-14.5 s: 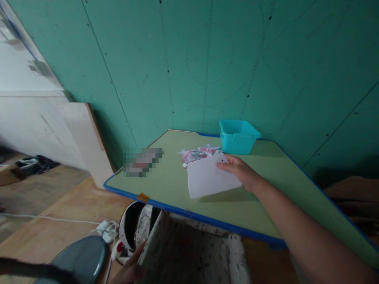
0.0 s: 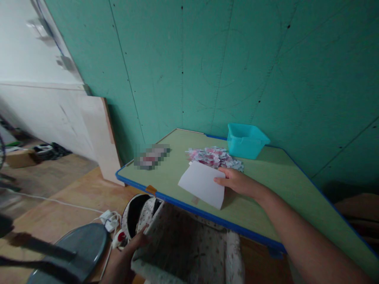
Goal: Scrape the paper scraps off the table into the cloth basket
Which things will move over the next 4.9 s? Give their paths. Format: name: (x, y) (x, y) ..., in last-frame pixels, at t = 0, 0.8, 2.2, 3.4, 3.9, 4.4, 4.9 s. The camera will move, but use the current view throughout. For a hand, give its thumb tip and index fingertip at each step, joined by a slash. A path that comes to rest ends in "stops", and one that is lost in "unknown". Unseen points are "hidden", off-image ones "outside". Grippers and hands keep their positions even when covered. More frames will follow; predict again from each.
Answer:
white paper sheet: (203, 184) (200, 188) (209, 166) (226, 163) (223, 169) (218, 170) (204, 183)
patterned cloth basket: (188, 247) (186, 246) (191, 258) hidden hidden (197, 245) (188, 249)
left hand: (150, 235)/(153, 221) (146, 241)/(147, 222) (150, 243)/(153, 225) unknown
right hand: (214, 180)/(211, 180) (211, 184)/(209, 184) (223, 165)/(219, 160) (239, 159)/(235, 159) (235, 163)/(232, 162) (231, 165)/(226, 162) (216, 179)/(211, 176)

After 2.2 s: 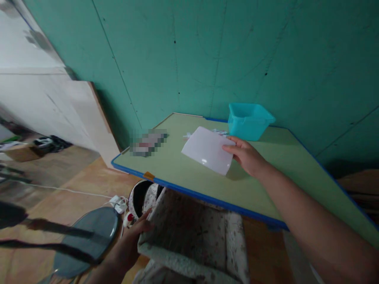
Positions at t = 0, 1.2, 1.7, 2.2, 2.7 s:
white paper sheet: (208, 150) (227, 146) (224, 152) (218, 153) (203, 167)
patterned cloth basket: (193, 235) hidden hidden (199, 223) (190, 227)
right hand: (223, 148)/(219, 143) (241, 141)/(237, 141) (237, 145)/(234, 144) (232, 147)/(227, 145) (216, 162)/(211, 159)

